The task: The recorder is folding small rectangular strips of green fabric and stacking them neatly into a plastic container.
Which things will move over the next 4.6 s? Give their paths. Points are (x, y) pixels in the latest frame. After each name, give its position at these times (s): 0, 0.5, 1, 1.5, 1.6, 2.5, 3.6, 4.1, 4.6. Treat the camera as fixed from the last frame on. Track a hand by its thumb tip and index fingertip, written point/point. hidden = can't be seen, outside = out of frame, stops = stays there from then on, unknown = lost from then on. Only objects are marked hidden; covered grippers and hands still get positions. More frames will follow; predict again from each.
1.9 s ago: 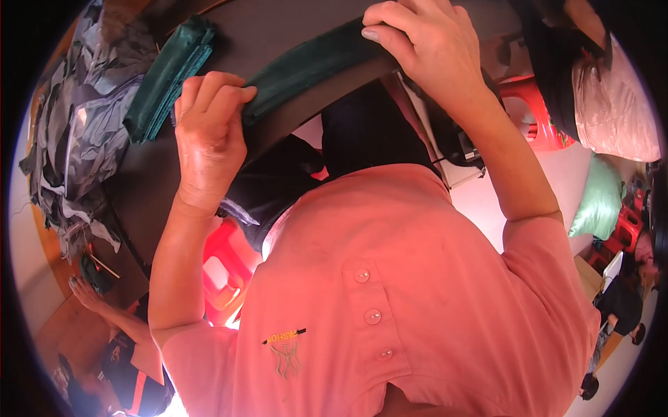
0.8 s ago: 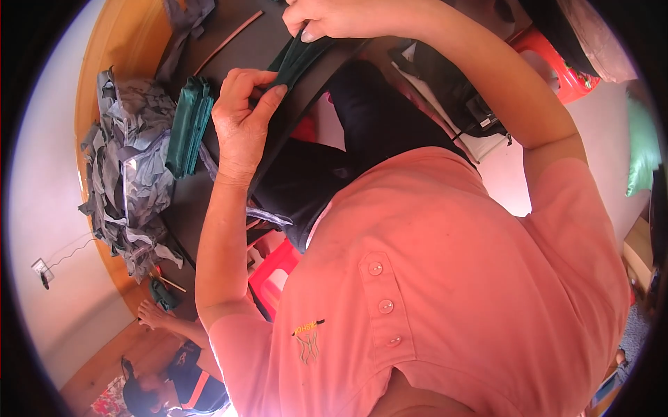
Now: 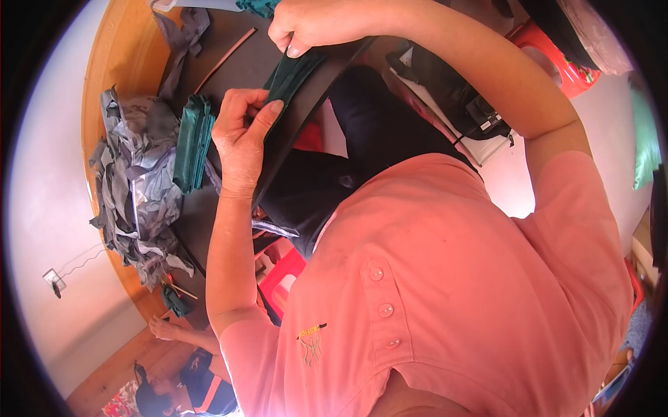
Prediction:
stack of dark green fabric strips: (284, 83) (278, 89) (279, 88) (273, 90) (271, 91) (266, 96) (268, 104) (252, 119) (246, 116)
left hand: (277, 107)/(266, 103) (268, 104)/(263, 103) (280, 106)/(266, 101) (264, 100)/(260, 98) (264, 100)/(259, 99) (267, 99)/(261, 96) (273, 100)/(267, 99) (265, 139)/(252, 129) (255, 78)/(249, 66)
right hand: (282, 61)/(285, 54) (311, 56)/(299, 48) (303, 48)/(309, 45) (299, 47)/(303, 42) (305, 52)/(308, 48) (294, 47)/(306, 39) (292, 70)/(291, 61) (298, 141)/(282, 109) outside

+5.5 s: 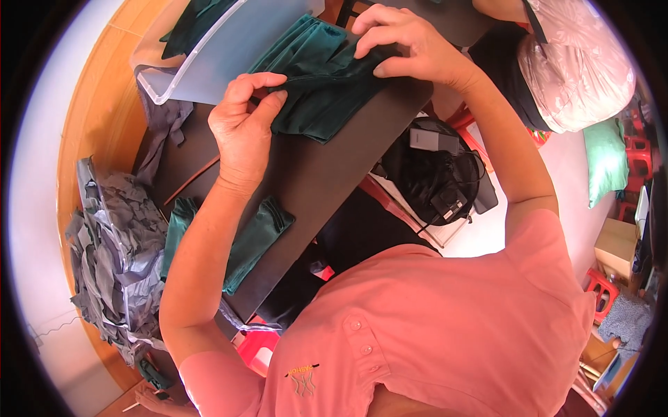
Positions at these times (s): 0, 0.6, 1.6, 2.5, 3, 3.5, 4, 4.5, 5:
dark green fabric strip: (329, 77) (310, 56) (310, 205) (314, 208) (252, 253) (230, 231) (240, 224) (242, 229) (246, 235)
left hand: (283, 94)/(283, 78) (214, 97)/(207, 77) (259, 242)/(251, 229) (277, 251)/(267, 246) (205, 285)/(201, 278) (194, 262)/(192, 257) (209, 255)/(204, 250) (214, 256)/(208, 249) (223, 270)/(231, 252)
right hand: (377, 67)/(365, 53) (375, 45)/(370, 28) (355, 164)/(351, 150) (359, 145)/(354, 139) (287, 204)/(282, 196) (243, 185)/(244, 187) (263, 182)/(260, 181) (268, 191)/(265, 185) (265, 202)/(264, 202)

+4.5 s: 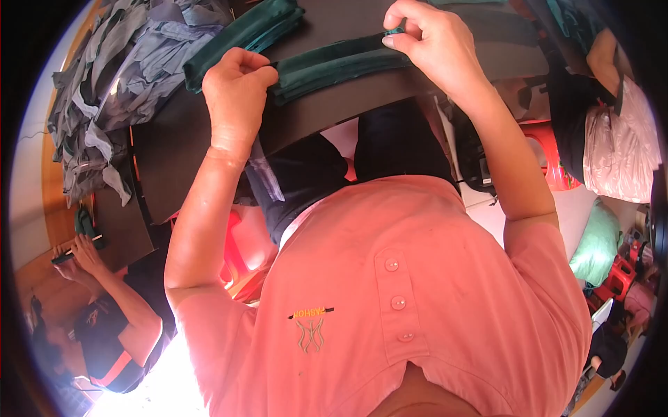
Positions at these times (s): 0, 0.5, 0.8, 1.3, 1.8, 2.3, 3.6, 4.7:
dark green fabric strip: (332, 56) (344, 58) (344, 59) (360, 52) hidden hidden hidden hidden
left hand: (268, 73)/(265, 64) (274, 87)/(305, 68) (273, 91)/(295, 74) (324, 51)/(350, 40) (347, 65)/(371, 56) (366, 76)/(371, 52) (452, 13)/(463, 4) (461, 27)/(451, 19)
right hand: (391, 39)/(398, 30) (389, 42)/(396, 37) (397, 44)/(409, 42) (391, 45)/(395, 45) outside (338, 1)/outside (502, 16)/(504, 15) (516, 29)/(514, 18)

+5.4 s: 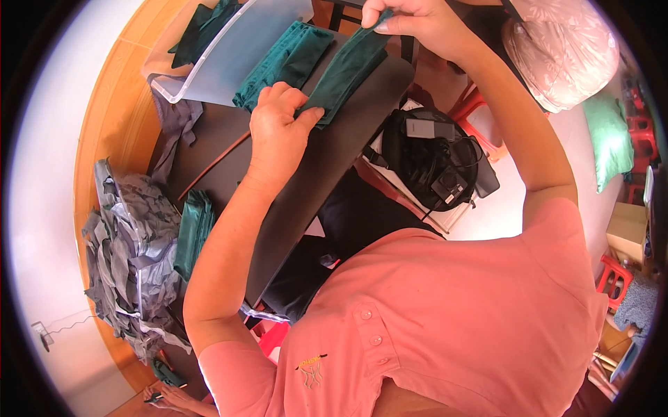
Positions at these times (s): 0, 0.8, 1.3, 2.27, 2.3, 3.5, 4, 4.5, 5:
dark green fabric strip: (342, 68) (350, 114) (355, 118) (342, 138) (342, 138) (214, 221) (224, 213) (220, 220) (224, 223)
left hand: (315, 114)/(301, 109) (314, 158)/(306, 152) (316, 162)/(311, 156) (310, 177)/(304, 173) (310, 178)/(304, 173) (189, 261)/(181, 251) (201, 252)/(195, 242) (196, 251)/(194, 247) (208, 259)/(199, 251)
right hand: (379, 30)/(375, 27) (397, 83)/(390, 76) (400, 87)/(390, 80) (377, 92)/(365, 92) (378, 93)/(365, 92) (218, 183)/(216, 179) (231, 174)/(227, 168) (225, 180)/(225, 171) (229, 177)/(235, 163)

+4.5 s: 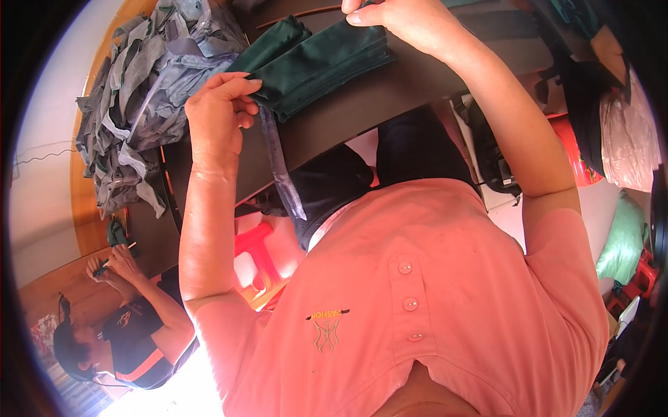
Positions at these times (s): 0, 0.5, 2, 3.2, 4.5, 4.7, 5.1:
dark green fabric strip: (308, 59) (311, 64) (327, 66) hidden hidden hidden hidden
dark green fabric strip: hidden hidden hidden (507, 28) (525, 53) (535, 72) (544, 73)
left hand: (254, 80)/(251, 76) (259, 97)/(255, 83) (302, 118)/(299, 88) (506, 18)/(509, 4) (523, 36)/(522, 24) (531, 56)/(530, 41) (528, 59)/(523, 55)
right hand: (351, 22)/(355, 15) (361, 20)/(372, 14) (364, 82)/(365, 40) (524, 29)/(532, 25) (557, 37)/(561, 11) (559, 45)/(573, 14) (553, 4)/(559, 9)

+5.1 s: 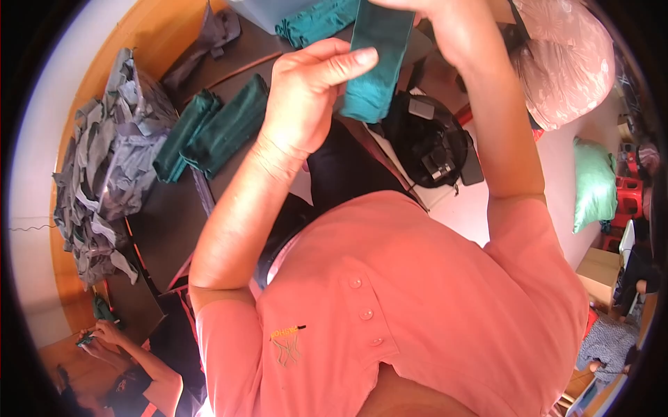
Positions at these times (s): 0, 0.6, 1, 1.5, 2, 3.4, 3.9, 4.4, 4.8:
stack of dark green fabric strips: (227, 126) (227, 126) (227, 126) (227, 126) (227, 126) (235, 137) (237, 139) (238, 147) (203, 167)
dark green fabric strip: (378, 57) (384, 56) (346, 59) (214, 109) (223, 121) (233, 131) hidden hidden hidden
left hand: (359, 55)/(364, 54) (348, 78)/(361, 86) (300, 87)/(304, 92) (167, 143)/(171, 135) (181, 150)/(184, 144) (215, 163)/(217, 141) (220, 173)/(217, 156) (227, 180)/(210, 170) (176, 186)/(178, 178)
right hand: outside (395, 0)/(405, 7) (367, 14)/(376, 18) (246, 69)/(265, 70) (248, 86)/(269, 79) (264, 114)/(260, 99) (271, 116)/(259, 102) (276, 115)/(266, 103) (225, 126)/(227, 120)

